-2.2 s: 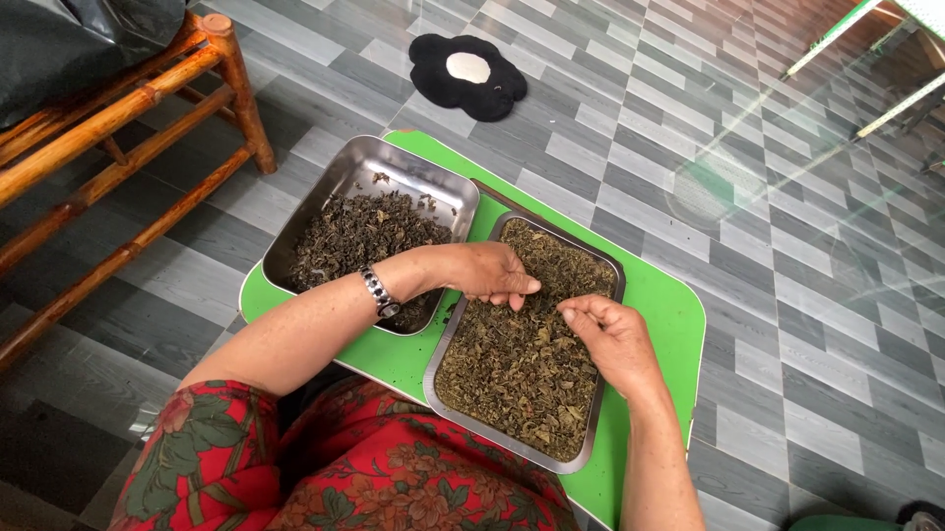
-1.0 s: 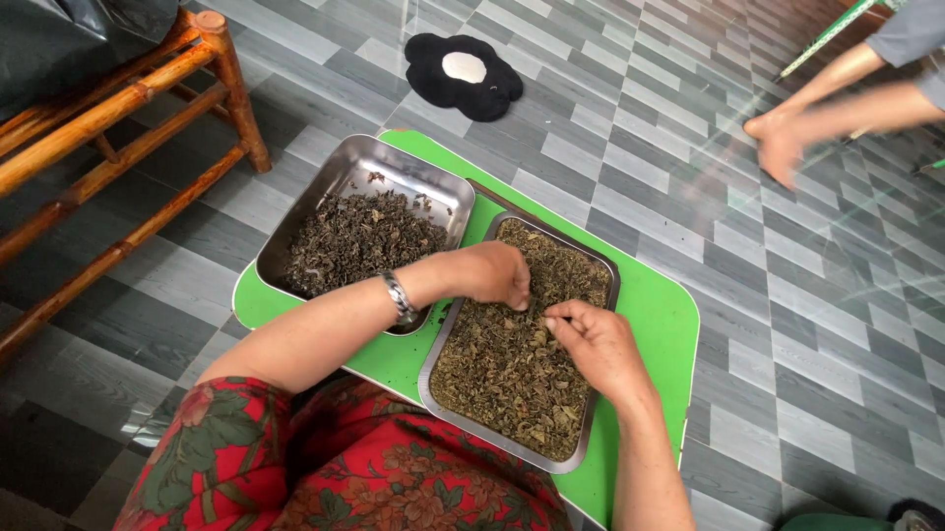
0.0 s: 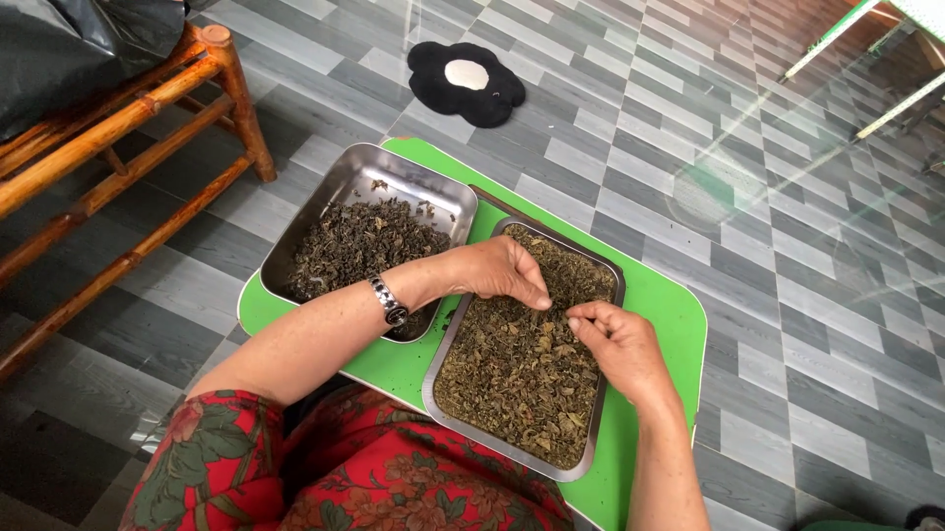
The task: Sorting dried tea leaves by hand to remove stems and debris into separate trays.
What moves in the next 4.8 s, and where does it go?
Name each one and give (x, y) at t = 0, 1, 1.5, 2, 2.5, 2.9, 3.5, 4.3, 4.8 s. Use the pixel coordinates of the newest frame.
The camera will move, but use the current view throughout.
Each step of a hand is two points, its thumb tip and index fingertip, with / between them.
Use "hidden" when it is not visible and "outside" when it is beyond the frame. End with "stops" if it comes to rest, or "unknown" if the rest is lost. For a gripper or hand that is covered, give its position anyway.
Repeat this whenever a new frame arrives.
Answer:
left hand: (552, 306)/(548, 298) (519, 288)/(529, 287) (515, 288)/(528, 285) (520, 376)/(541, 362) (527, 307)/(536, 301) (535, 315)/(526, 315) (500, 293)/(504, 318) (534, 329)/(532, 334) (523, 316)/(521, 326)
right hand: (574, 319)/(566, 313) (531, 341)/(519, 335) (498, 347)/(485, 344) (590, 302)/(581, 304) (623, 315)/(623, 306) (612, 306)/(593, 303) (590, 333)/(571, 335) (551, 355)/(539, 342) (559, 331)/(550, 330)

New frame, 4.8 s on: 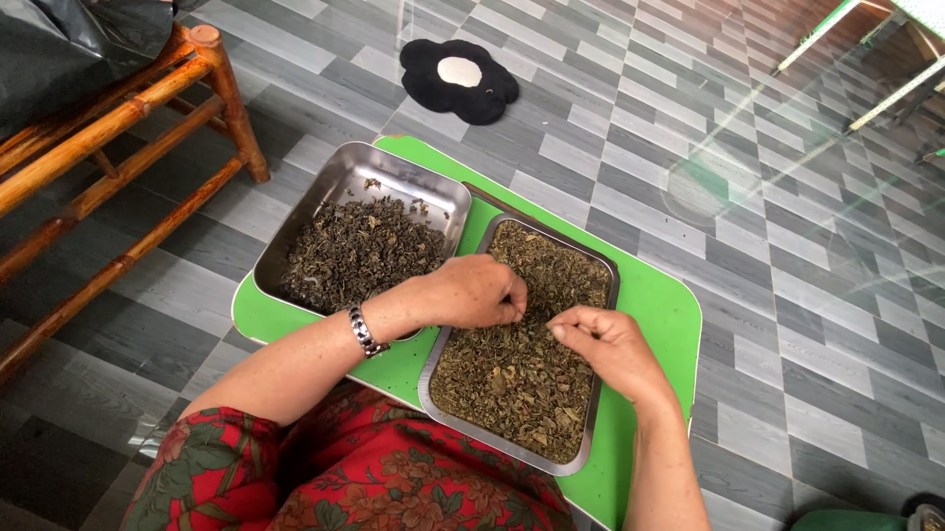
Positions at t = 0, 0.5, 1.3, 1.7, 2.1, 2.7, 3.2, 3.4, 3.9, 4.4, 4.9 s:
left hand: (518, 313)/(516, 322) (523, 306)/(519, 315) (550, 344)/(544, 328) (533, 309)/(526, 313) (517, 321)/(520, 322) (548, 325)/(543, 332) (543, 288)/(547, 304) (536, 268)/(547, 278) (524, 268)/(536, 272) (528, 258)/(537, 280) (513, 279)/(502, 269)
right hand: (555, 327)/(545, 326) (575, 317)/(562, 313) (566, 301)/(567, 320) (583, 299)/(569, 303) (591, 315)/(580, 301) (598, 313)/(588, 301) (589, 311)/(573, 302) (552, 331)/(542, 329) (535, 336)/(525, 330) (571, 309)/(562, 311) (604, 307)/(598, 292)

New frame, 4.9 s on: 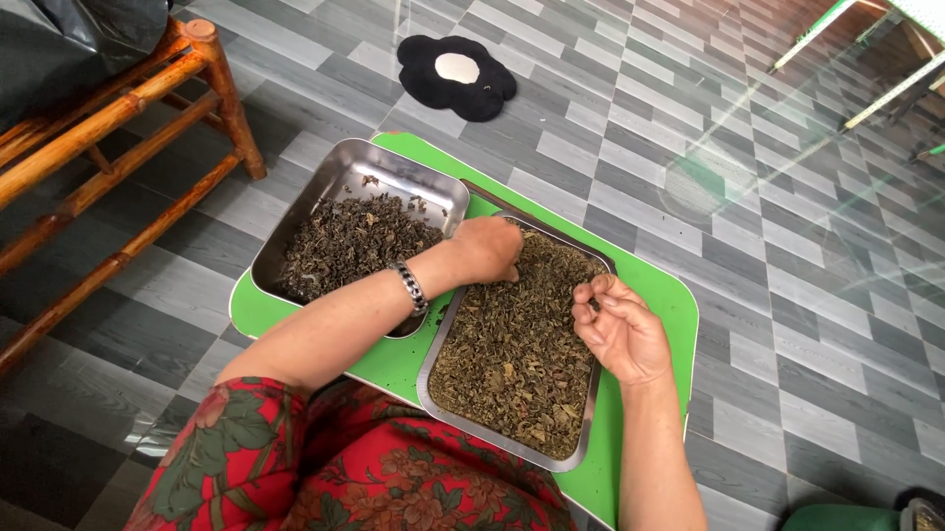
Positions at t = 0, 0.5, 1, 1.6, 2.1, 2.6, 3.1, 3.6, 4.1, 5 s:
left hand: (513, 277)/(502, 266) (539, 271)/(540, 271) (540, 281)/(537, 283) (535, 269)/(531, 276) (518, 260)/(522, 261) (515, 250)/(532, 255) (546, 311)/(550, 319) (540, 287)/(545, 288) (538, 280)/(539, 282) (546, 290)/(542, 298)
right hand: (604, 304)/(599, 289) (603, 301)/(596, 291) (584, 295)/(566, 295) (570, 308)/(572, 296) (563, 313)/(550, 307) (559, 315)/(546, 308) (565, 326)/(556, 324) (568, 327)/(561, 323) (565, 314)/(557, 315) (576, 306)/(565, 319)

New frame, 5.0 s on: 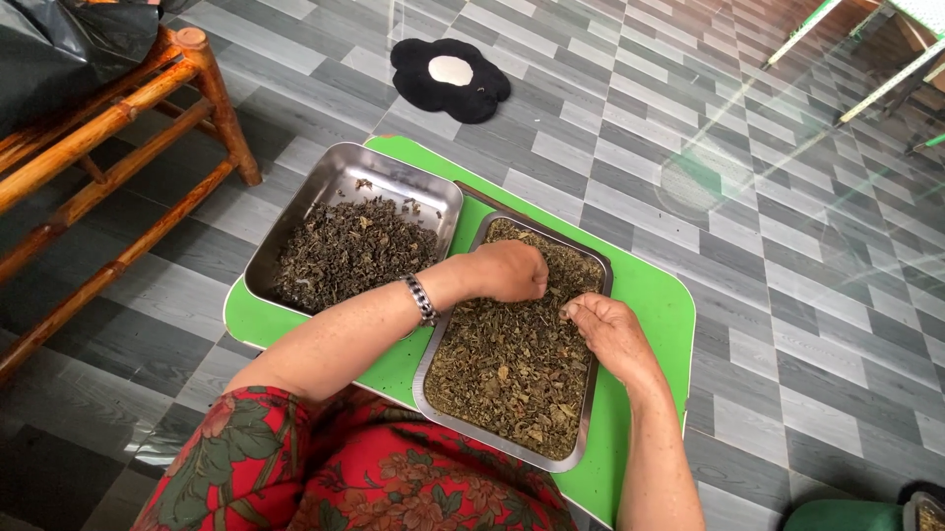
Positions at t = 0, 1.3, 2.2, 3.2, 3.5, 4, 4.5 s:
left hand: (542, 290)/(538, 298) (544, 283)/(541, 286) (555, 287)/(556, 289) (523, 269)/(512, 280) (397, 233)/(391, 236) (332, 192)/(348, 211) (302, 222)/(301, 209)
right hand: (572, 306)/(562, 320) (585, 314)/(583, 308) (585, 314)/(583, 307) (579, 306)/(577, 299) (556, 262)/(537, 260) (459, 177)/(442, 157) (495, 340)/(499, 341)

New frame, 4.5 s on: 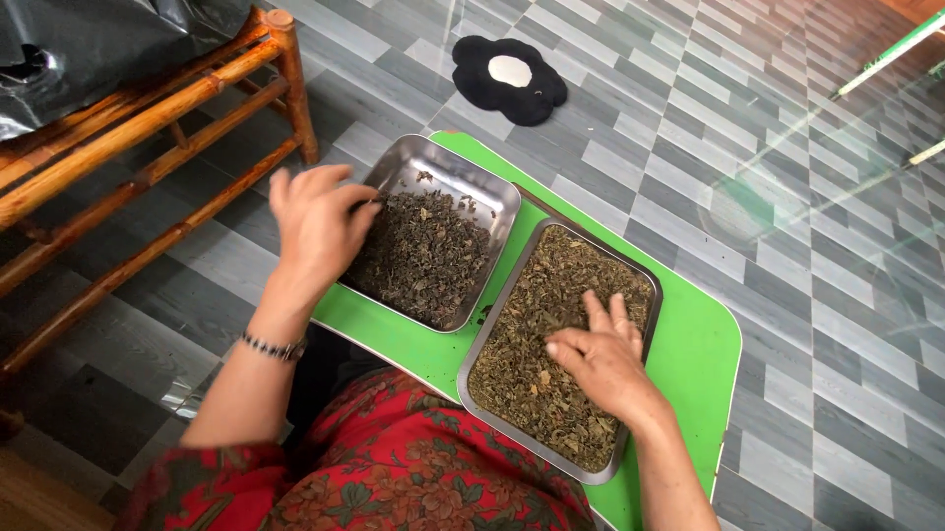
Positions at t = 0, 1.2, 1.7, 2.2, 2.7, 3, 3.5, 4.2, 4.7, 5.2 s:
left hand: (372, 208)/(373, 196) (542, 248)/(549, 251) (549, 325)/(546, 266) (610, 428)/(591, 341) (519, 307)/(538, 281) (527, 324)/(533, 317) (555, 344)/(562, 319) (539, 320)/(544, 323) (549, 296)/(556, 311) (522, 303)/(520, 303)
right hand: (547, 346)/(548, 347) (550, 357)/(551, 339) (599, 339)/(592, 321) (622, 331)/(610, 316) (557, 341)/(552, 329) (600, 314)/(595, 313) (639, 333)/(632, 329) (633, 331)/(606, 339) (608, 315)/(592, 322) (576, 365)/(577, 360)

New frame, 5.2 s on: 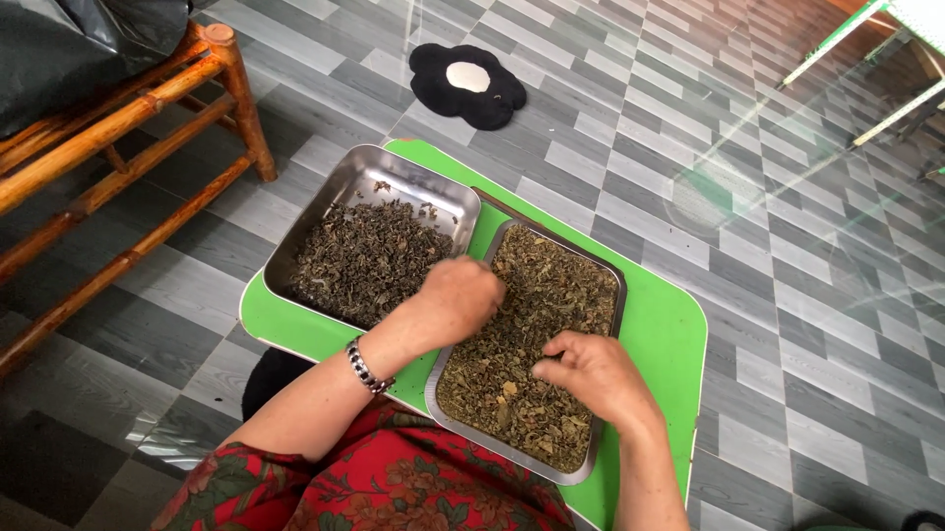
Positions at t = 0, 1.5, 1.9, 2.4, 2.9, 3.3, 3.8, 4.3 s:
left hand: (484, 306)/(482, 306) (515, 308)/(528, 310) (511, 310)/(521, 312) (496, 362)/(503, 353) (526, 354)/(534, 347) (529, 343)/(536, 344) (503, 340)/(499, 348) (492, 340)/(498, 332)
right hand: (542, 364)/(543, 359) (527, 370)/(526, 376) (518, 363)/(509, 358) (566, 325)/(556, 339) (598, 324)/(594, 311) (603, 324)/(590, 311) (514, 381)/(506, 380) (523, 366)/(509, 356)

